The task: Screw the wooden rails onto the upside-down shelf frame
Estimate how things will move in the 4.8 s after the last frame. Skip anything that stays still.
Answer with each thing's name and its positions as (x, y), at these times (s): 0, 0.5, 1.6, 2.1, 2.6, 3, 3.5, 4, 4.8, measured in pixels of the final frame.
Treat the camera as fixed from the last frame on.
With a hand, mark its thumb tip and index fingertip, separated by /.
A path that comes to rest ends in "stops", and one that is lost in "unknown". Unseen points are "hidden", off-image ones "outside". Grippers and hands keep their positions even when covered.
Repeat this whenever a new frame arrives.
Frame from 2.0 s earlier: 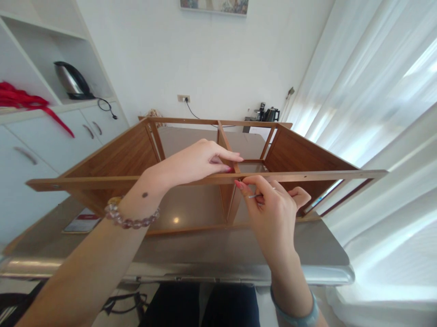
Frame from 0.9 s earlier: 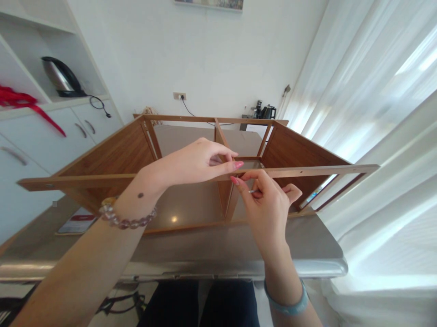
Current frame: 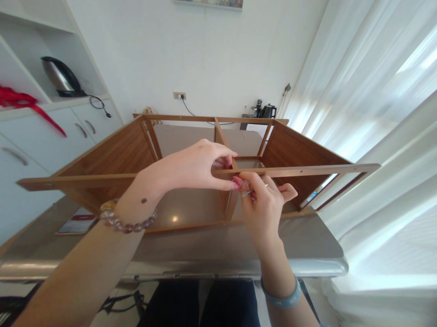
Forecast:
small metal hex key: (247, 193) (251, 192) (259, 190) (252, 184) (244, 184) (244, 184) (243, 182) (243, 181) (238, 182)
left hand: (241, 189)/(240, 163) (242, 181)/(236, 169) (239, 182)/(237, 170) (238, 182)/(238, 166) (237, 182)/(237, 168) (236, 183)/(237, 168) (234, 182)/(237, 169) (234, 182)/(233, 170) (238, 189)/(228, 178)
right hand: (243, 178)/(237, 181) (245, 179)/(238, 183) (246, 181)/(246, 178) (259, 191)/(254, 182) (249, 190)/(249, 194) (249, 190)/(248, 193) (246, 188)/(248, 200) (247, 186)/(247, 196) (240, 185)/(253, 196)

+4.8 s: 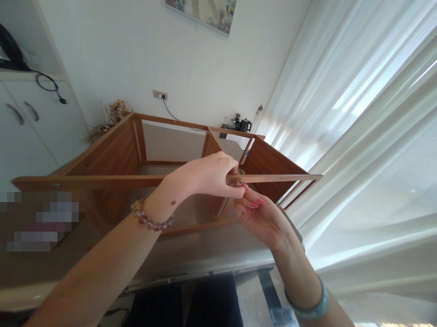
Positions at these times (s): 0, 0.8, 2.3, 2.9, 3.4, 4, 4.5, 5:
left hand: (244, 190)/(232, 182) (255, 204)/(232, 182) (253, 201)/(236, 178) (252, 203)/(235, 179) (252, 199)/(236, 179) (253, 197)/(236, 178) (255, 198)/(238, 176) (254, 205)/(233, 181)
right hand: (242, 188)/(256, 195) (240, 182)/(238, 183) (256, 193)/(255, 206) (246, 186)/(252, 203) (243, 186)/(245, 199) (246, 193)/(248, 197) (250, 192)/(253, 208) (244, 184)/(245, 210)

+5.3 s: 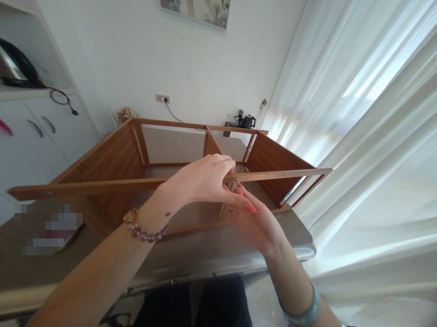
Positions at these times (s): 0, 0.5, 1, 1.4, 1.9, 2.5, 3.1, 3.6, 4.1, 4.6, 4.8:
left hand: (251, 208)/(232, 179) (251, 204)/(229, 182) (246, 203)/(231, 180) (246, 198)/(233, 178) (250, 204)/(236, 176) (252, 208)/(234, 175) (249, 194)/(234, 176) (250, 194)/(233, 178) (249, 194)/(233, 177) (248, 191)/(233, 178) (243, 187)/(233, 178)
right hand: (239, 185)/(240, 193) (244, 187)/(234, 197) (242, 202)/(238, 195) (243, 196)/(242, 196) (243, 198)/(242, 188) (254, 186)/(254, 214) (245, 193)/(240, 215) (246, 202)/(238, 205) (241, 196)/(251, 194) (245, 195)/(243, 196) (248, 194)/(245, 200)

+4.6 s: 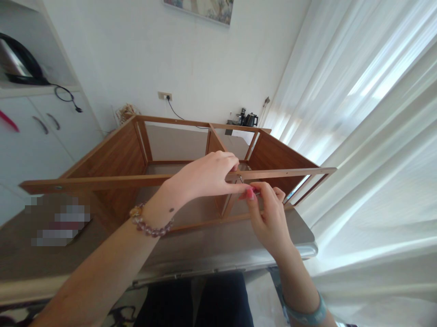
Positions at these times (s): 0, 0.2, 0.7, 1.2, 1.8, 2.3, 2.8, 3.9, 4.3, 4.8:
left hand: (252, 188)/(236, 175) (246, 185)/(237, 175) (241, 196)/(234, 178) (249, 202)/(237, 174) (248, 203)/(237, 174) (254, 204)/(236, 175) (246, 193)/(235, 177) (245, 187)/(231, 177) (244, 188)/(231, 176) (240, 181)/(231, 176)
right hand: (249, 193)/(246, 194) (252, 192)/(249, 198) (250, 183)/(233, 217) (240, 193)/(254, 195) (244, 196)/(242, 196) (252, 188)/(250, 180) (251, 197)/(251, 194) (241, 200)/(252, 193) (246, 195)/(253, 195) (249, 183)/(246, 201)

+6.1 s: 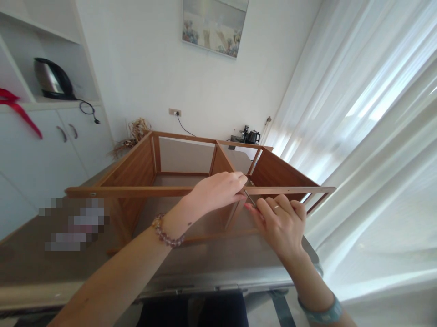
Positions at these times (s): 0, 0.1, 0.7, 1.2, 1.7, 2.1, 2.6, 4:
small metal hex key: (250, 199) (250, 198) (248, 195) (248, 199) (249, 196) (250, 194) (249, 199) (271, 253)
left hand: (245, 198)/(238, 191) (245, 198)/(238, 190) (245, 197)/(239, 190) (244, 198)/(238, 190) (245, 198)/(238, 190) (245, 198)/(239, 189) (244, 198)/(238, 190) (239, 209)/(239, 187)
right hand: (249, 202)/(262, 213) (248, 204)/(260, 215) (251, 201)/(252, 219) (247, 202)/(257, 214) (252, 199)/(254, 217) (252, 199)/(255, 217) (252, 200)/(258, 216) (285, 259)/(279, 287)

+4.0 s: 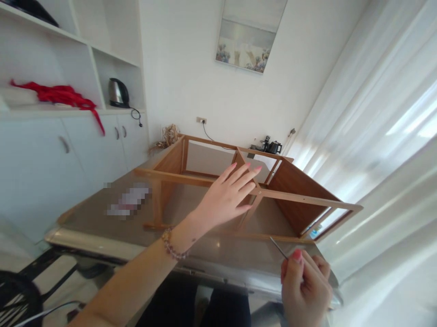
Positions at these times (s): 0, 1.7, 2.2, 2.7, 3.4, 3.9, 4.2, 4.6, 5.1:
small metal hex key: (279, 249) hidden hidden (209, 255) hidden hidden hidden hidden hidden
small silver screw: hidden hidden hidden hidden (233, 244) (234, 244) (236, 241) (238, 239) (241, 235)
left hand: (253, 205)/(255, 187) (159, 204)/(162, 207) (144, 212)/(147, 213) (176, 247)/(176, 245) (238, 251)/(243, 250) (247, 249)/(249, 251) (250, 252)/(248, 256) (251, 248)/(251, 249) (236, 233)/(238, 229)

